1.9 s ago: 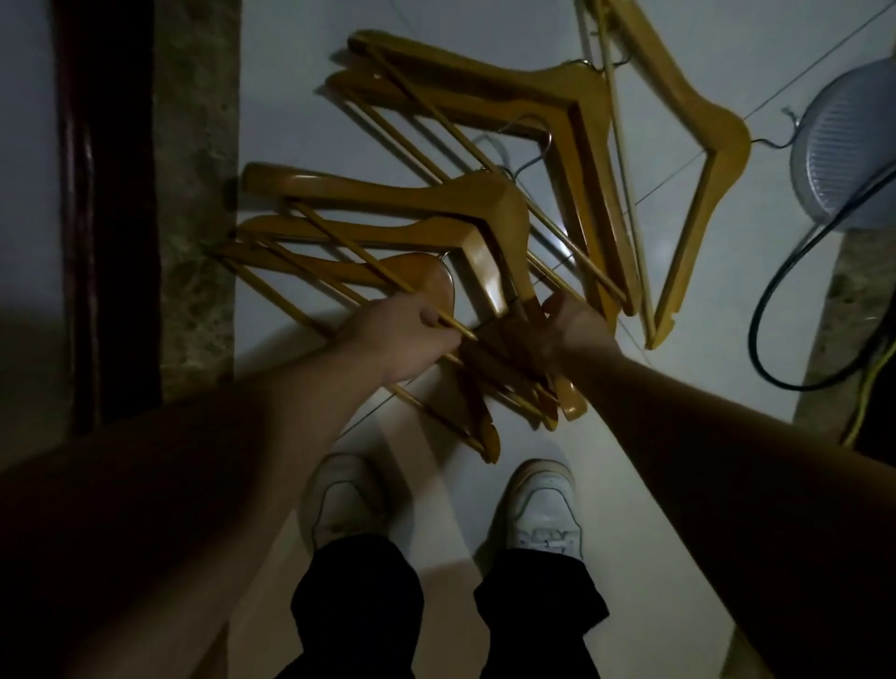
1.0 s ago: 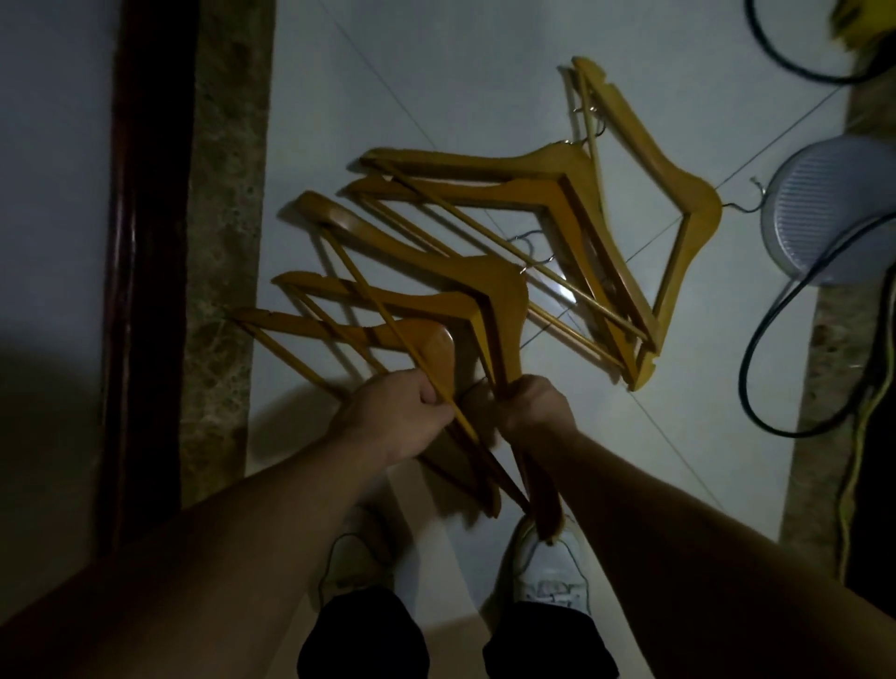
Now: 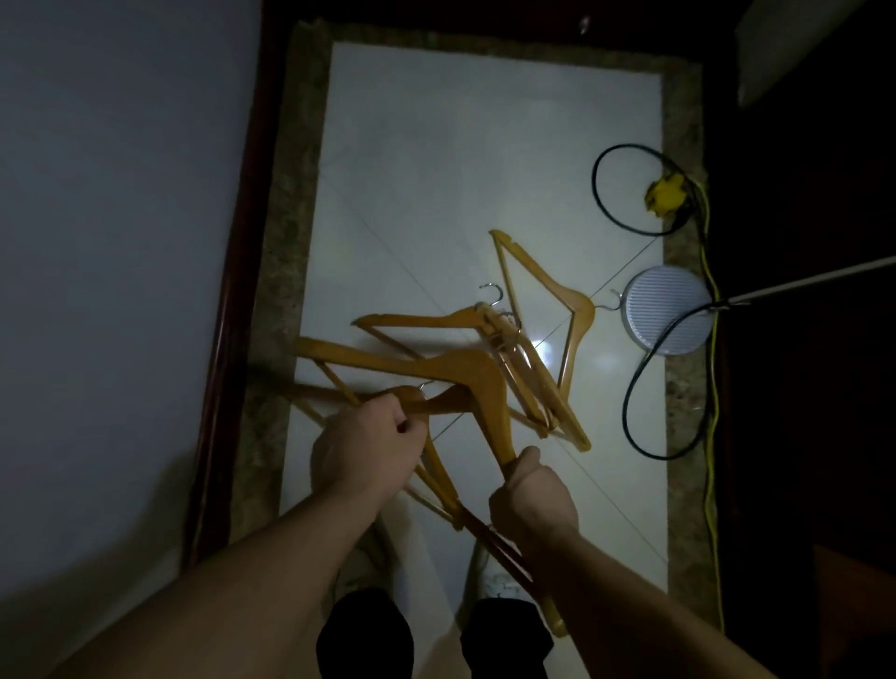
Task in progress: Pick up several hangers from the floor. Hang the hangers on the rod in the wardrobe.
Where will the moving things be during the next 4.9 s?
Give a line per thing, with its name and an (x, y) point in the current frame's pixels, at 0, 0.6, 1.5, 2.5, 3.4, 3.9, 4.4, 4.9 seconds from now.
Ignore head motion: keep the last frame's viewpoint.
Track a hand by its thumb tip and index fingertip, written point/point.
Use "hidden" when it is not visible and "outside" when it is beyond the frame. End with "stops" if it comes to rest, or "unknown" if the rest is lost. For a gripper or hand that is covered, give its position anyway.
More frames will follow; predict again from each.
bunch of wooden hangers: (451, 413) (493, 406) (534, 406) (534, 398) hidden hidden hidden hidden
left hand: (417, 414)/(405, 438) (495, 340)/(504, 275) (500, 299)/(496, 298) (510, 396)/(534, 312) unknown
right hand: (499, 485)/(510, 467) (542, 479)/(562, 461) (561, 482)/(572, 483) (613, 513)/(615, 512) unknown

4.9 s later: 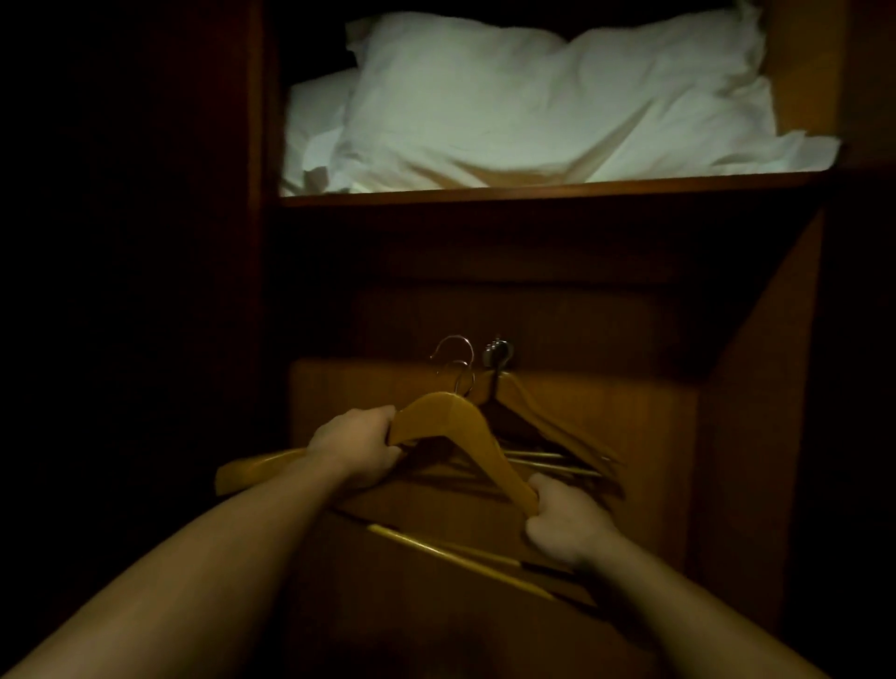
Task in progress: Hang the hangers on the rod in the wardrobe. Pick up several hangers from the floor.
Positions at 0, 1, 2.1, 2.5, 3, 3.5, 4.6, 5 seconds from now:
bunch of wooden hangers: (437, 459) (489, 404) (507, 402) (495, 411) (500, 411) (505, 423) hidden hidden
left hand: (403, 443)/(402, 435) (462, 396)/(463, 384) (478, 400)/(477, 400) (466, 413)/(463, 417) (467, 420)/(454, 407) (396, 446)/(370, 426) unknown
right hand: (527, 527)/(514, 502) (534, 402)/(537, 427) (539, 373)/(533, 396) (510, 393)/(520, 409) (513, 400)/(542, 415) (394, 441)/(410, 427) unknown

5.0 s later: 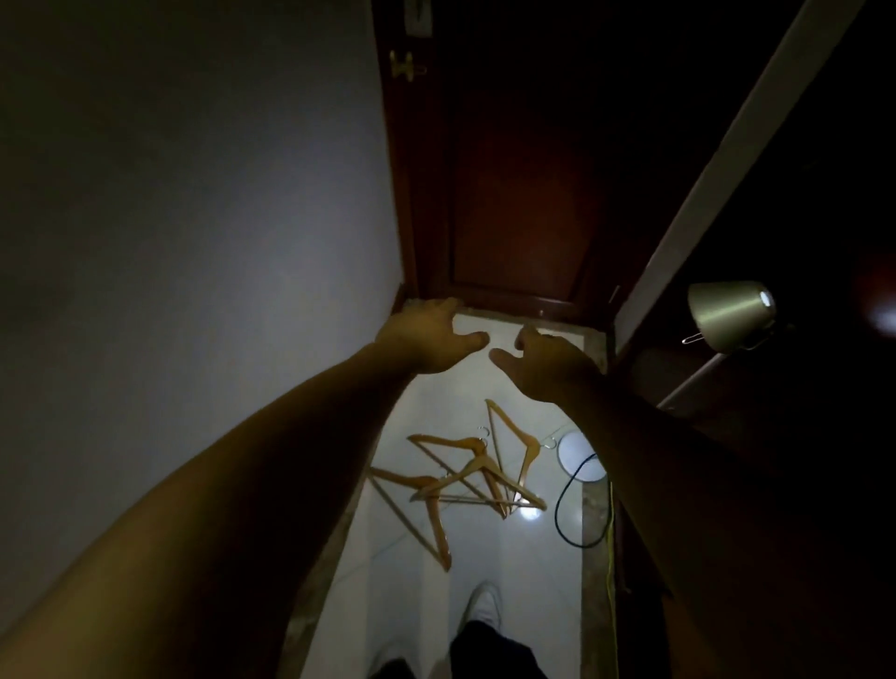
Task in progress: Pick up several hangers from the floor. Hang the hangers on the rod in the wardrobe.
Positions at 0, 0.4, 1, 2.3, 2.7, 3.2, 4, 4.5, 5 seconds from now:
bunch of wooden hangers: (473, 473) (473, 473) (473, 473) (476, 469) (468, 457) (465, 458) (481, 427) (511, 310) (576, 281)
left hand: (488, 334)/(458, 302) (477, 377)/(451, 360) (464, 404)/(451, 395) (463, 476)/(464, 469) (455, 446)/(463, 439) (448, 448)/(451, 442) (462, 417)/(457, 415) (481, 301)/(474, 299) (546, 269)/(530, 262)
right hand: (493, 347)/(521, 342) (490, 388)/(509, 390) (499, 450)/(513, 450) (496, 479)/(502, 478) (484, 468)/(487, 468) (482, 476)/(486, 472) (507, 438)/(509, 442) (546, 326)/(547, 328) (616, 316)/(625, 323)

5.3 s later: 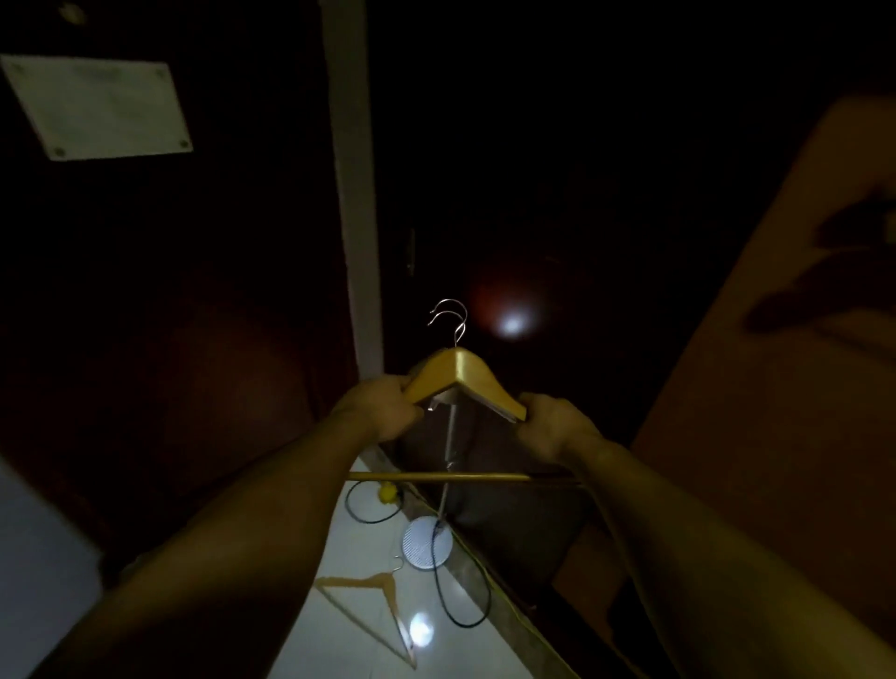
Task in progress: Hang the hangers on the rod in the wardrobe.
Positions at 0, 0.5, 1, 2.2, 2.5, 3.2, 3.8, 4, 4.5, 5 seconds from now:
bunch of wooden hangers: (456, 406) outside outside outside outside outside outside outside outside outside
left hand: (419, 414)/(416, 411) (814, 408)/(828, 404) outside outside outside outside outside outside outside outside
right hand: (510, 424)/(506, 415) outside outside outside outside outside outside outside outside outside

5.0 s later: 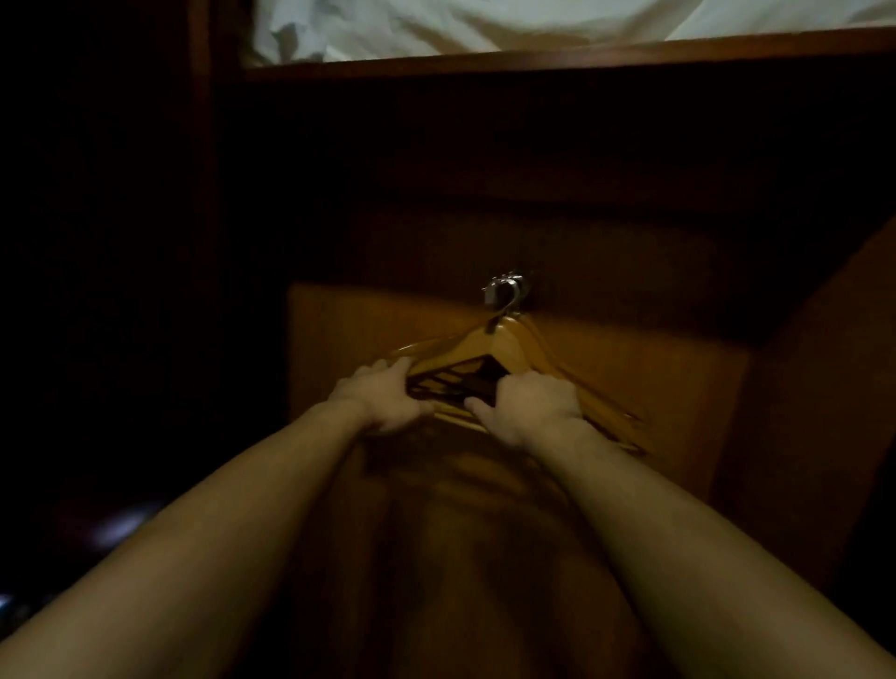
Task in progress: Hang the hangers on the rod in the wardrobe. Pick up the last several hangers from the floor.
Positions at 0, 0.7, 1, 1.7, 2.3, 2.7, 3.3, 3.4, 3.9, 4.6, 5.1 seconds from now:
left hand: (435, 403)/(414, 353) outside unknown
right hand: (467, 394)/(508, 411) outside outside outside outside outside outside outside outside outside outside

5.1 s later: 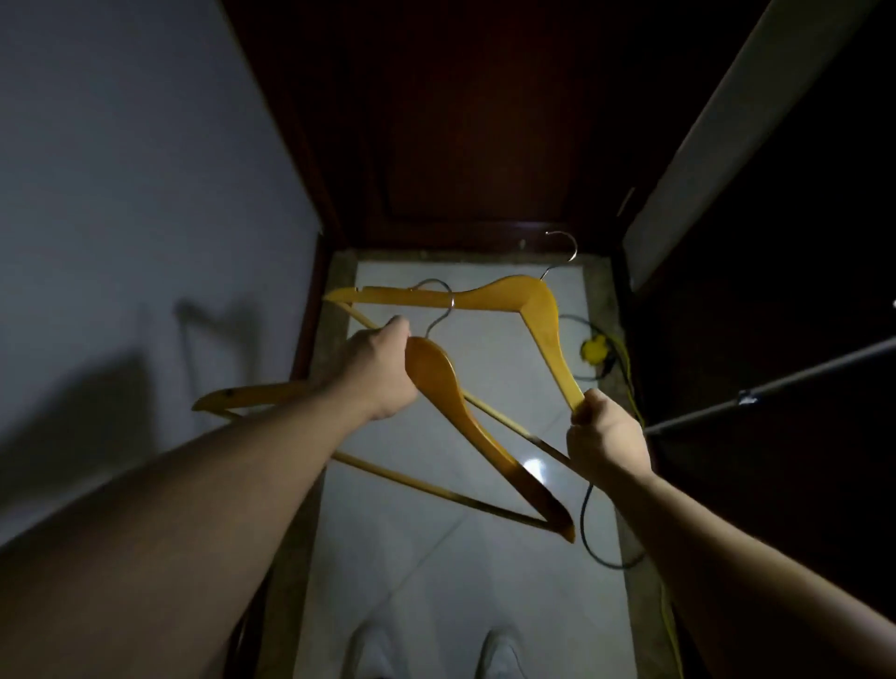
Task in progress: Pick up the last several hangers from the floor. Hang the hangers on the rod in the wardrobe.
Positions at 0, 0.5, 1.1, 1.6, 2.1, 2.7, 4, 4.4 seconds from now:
light yellow wooden hanger: (497, 333) outside hidden hidden hidden hidden hidden hidden
right hand: (586, 425)/(576, 421) outside unknown

